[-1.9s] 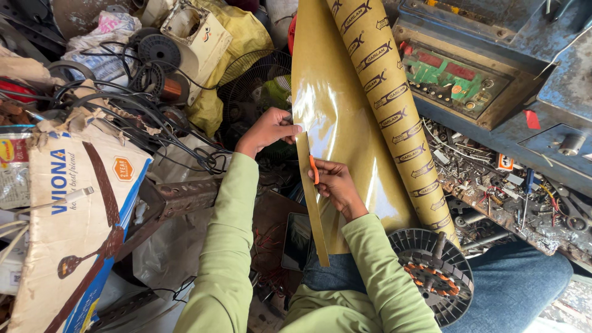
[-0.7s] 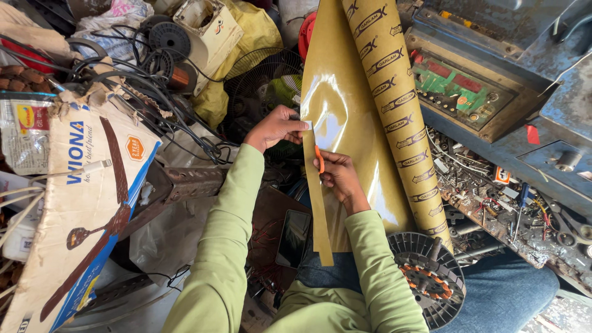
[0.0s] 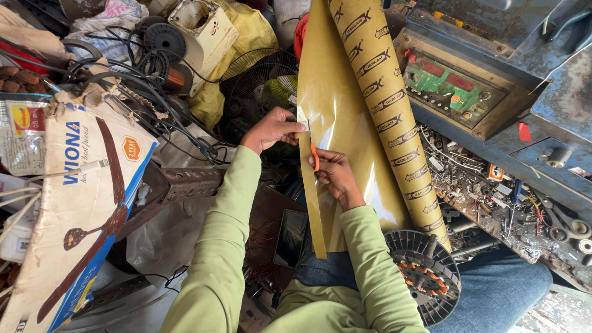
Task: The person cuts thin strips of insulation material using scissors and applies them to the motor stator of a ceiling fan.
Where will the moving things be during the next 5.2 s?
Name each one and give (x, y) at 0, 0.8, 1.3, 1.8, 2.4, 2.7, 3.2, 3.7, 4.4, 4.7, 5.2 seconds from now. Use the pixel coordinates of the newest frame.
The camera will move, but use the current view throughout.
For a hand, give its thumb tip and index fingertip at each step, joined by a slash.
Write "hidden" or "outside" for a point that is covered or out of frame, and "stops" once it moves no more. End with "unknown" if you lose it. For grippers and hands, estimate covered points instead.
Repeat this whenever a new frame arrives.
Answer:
roll of yellow printed insulation paper: (381, 106) (393, 136) (386, 153) (394, 179) (426, 214) (416, 207) (404, 203) (409, 205) (409, 197) stops
orange-handled scissors: (314, 152) (345, 226) (353, 251) (349, 246) (351, 253) (348, 269) (345, 269) (344, 272) (342, 285) (335, 288) (333, 288)
thin yellow insulation strip: (311, 196) (317, 213) (308, 227) (294, 219) (331, 242) (332, 242) (328, 242) (333, 239) (334, 241) (333, 250) (333, 250)
small white insulation piece: (303, 125) (313, 126) (314, 166) (303, 206) (318, 260) (322, 257) (324, 257) (327, 256) (329, 229) (318, 185) (312, 136)
left hand: (302, 126)/(302, 129) (313, 127)/(321, 124) (316, 167)/(316, 155) (302, 207)/(305, 191) (320, 262)/(325, 256) (322, 262)/(328, 259) (325, 259)/(331, 257) (329, 258)/(334, 254) (328, 231)/(328, 221) (319, 186)/(318, 170) (312, 140)/(315, 151)
right hand: (312, 162)/(308, 150) (337, 242)/(337, 221) (343, 267)/(344, 247) (342, 259)/(347, 239) (342, 267)/(353, 246) (336, 287)/(346, 262) (331, 283)/(341, 264) (328, 286)/(335, 256) (332, 293)/(344, 273) (330, 294)/(336, 277) (327, 297)/(334, 278)

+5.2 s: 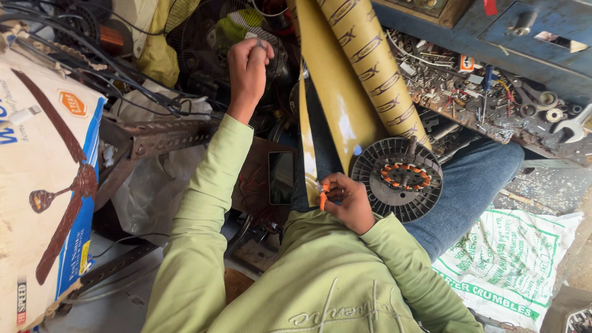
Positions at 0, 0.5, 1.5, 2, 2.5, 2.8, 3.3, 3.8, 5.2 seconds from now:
roll of yellow printed insulation paper: (368, 57) (364, 53) (303, 79) (366, 96) (347, 105) (345, 115) (351, 116) stops
orange-handled scissors: (324, 194) (325, 190) (433, 246) (418, 221) (370, 191) stops
thin yellow insulation strip: (306, 143) (306, 143) (341, 135) (405, 150) (444, 128) (457, 129) (454, 128) (449, 126) (449, 140)
left hand: (261, 47)/(268, 60) (281, 25)/(273, 44) (260, 128)/(271, 131) (335, 151)/(338, 155) (349, 159)/(355, 161) (353, 161)/(356, 162) (351, 159)/(355, 159) stops
right hand: (320, 204)/(322, 186) (321, 200)/(325, 183) (413, 211)/(435, 205) (401, 234)/(420, 203) (363, 209)/(360, 194) (362, 201)/(358, 185) (363, 201)/(358, 185) (361, 201)/(357, 188) (362, 204)/(358, 192)

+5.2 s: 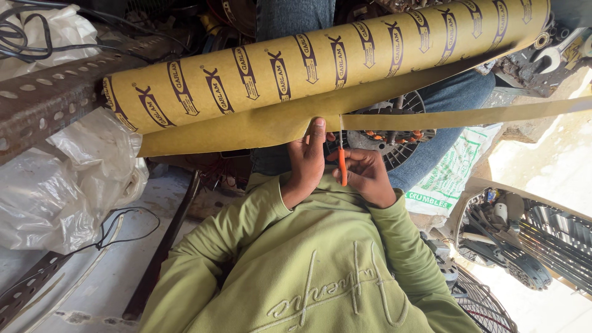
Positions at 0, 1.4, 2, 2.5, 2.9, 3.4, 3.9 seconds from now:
roll of yellow printed insulation paper: (322, 65) (352, 41) outside outside outside outside outside
orange-handled scissors: (341, 155) (373, 170) (371, 174) (370, 174) (367, 169) (362, 173) (358, 172)
thin yellow insulation strip: (467, 117) (453, 177) (456, 185) (453, 185) (451, 175) (445, 176) (431, 181)
left hand: (320, 122)/(326, 121) (314, 54)/(319, 64) (325, 31)/(341, 6) outside (366, 18)/(362, 7) (382, 24)/(370, 13) outside
right hand: (337, 175)/(331, 158) (375, 187)/(378, 168) (369, 187)/(377, 171) (373, 191)/(377, 171) (368, 185)/(373, 167) (364, 187)/(368, 169) (358, 184)/(363, 167)

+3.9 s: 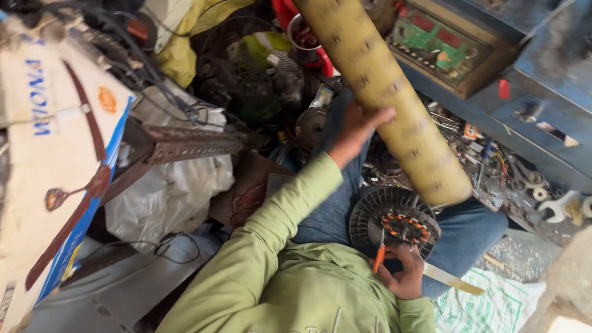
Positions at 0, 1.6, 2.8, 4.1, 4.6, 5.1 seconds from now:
roll of yellow printed insulation paper: (379, 88) (283, 73) stops
orange-handled scissors: (380, 253) hidden (377, 241) (386, 230) (391, 224) (389, 223)
thin yellow insulation strip: (444, 277) hidden (363, 239) (414, 250) (432, 256) (430, 255)
right hand: (378, 264)/(385, 249) (362, 234)/(366, 220) (379, 257)/(386, 246) (384, 245)/(385, 239) (365, 238)/(373, 226) (371, 239)/(377, 228)

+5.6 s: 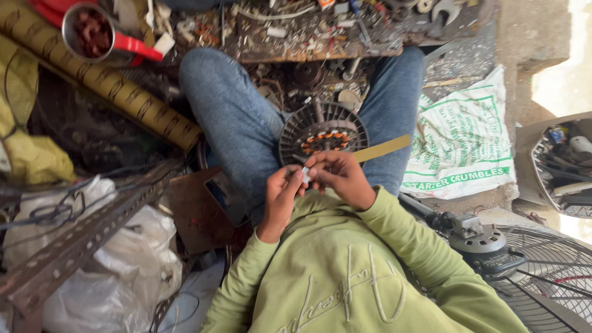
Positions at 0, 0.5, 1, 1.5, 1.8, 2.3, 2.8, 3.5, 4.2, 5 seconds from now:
thin yellow insulation strip: (368, 154) (365, 149) (360, 155) (353, 157) (329, 171) (266, 241) (375, 138) (401, 143) (356, 169) (363, 169)
small white insulation piece: (305, 174) (301, 173) hidden hidden hidden hidden (271, 197) (300, 182) (303, 181) (304, 187)
left hand: (300, 171)/(305, 172) (301, 177)/(302, 177) (300, 179)/(295, 178) (294, 180)/(289, 179) (281, 192)/(277, 190) (221, 264)/(212, 257) (264, 195)/(268, 193) (298, 186)/(296, 186) stops
right hand: (313, 171)/(308, 167) (310, 173)/(305, 167) (326, 176)/(324, 167) (336, 176)/(324, 157) (340, 184)/(327, 170) (301, 225)/(292, 197) (335, 165)/(336, 156) (387, 150)/(396, 131) (312, 200)/(317, 184) (309, 197)/(308, 177)

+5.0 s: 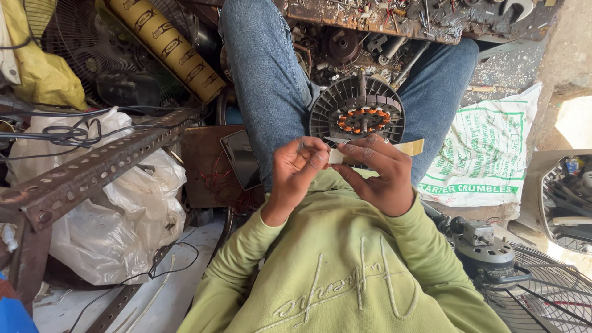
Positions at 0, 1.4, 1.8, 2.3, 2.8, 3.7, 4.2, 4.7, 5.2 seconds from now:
orange-handled scissors: (340, 142) (340, 142) (340, 142) (357, 145) (359, 158) (317, 160) stops
thin yellow insulation strip: (402, 150) (403, 131) (405, 126) (371, 101) (349, 87) (336, 100) stops
small white insulation piece: (333, 156) (336, 158) (336, 155) (308, 140) (286, 132) stops
left hand: (326, 156)/(324, 149) (324, 152)/(323, 145) (337, 159)/(323, 148) (308, 142)/(284, 148) (286, 134)/(263, 142) (289, 136)/(269, 146) (289, 137)/(270, 147) (289, 137)/(272, 145) (287, 137)/(268, 147)
right hand: (338, 167)/(344, 145) (343, 169)/(340, 151) (341, 169)/(336, 146) (368, 156)/(364, 148) (367, 168)/(359, 154) (318, 182)/(307, 163) (316, 181)/(306, 163) (315, 181)/(305, 162) (316, 180)/(307, 166)

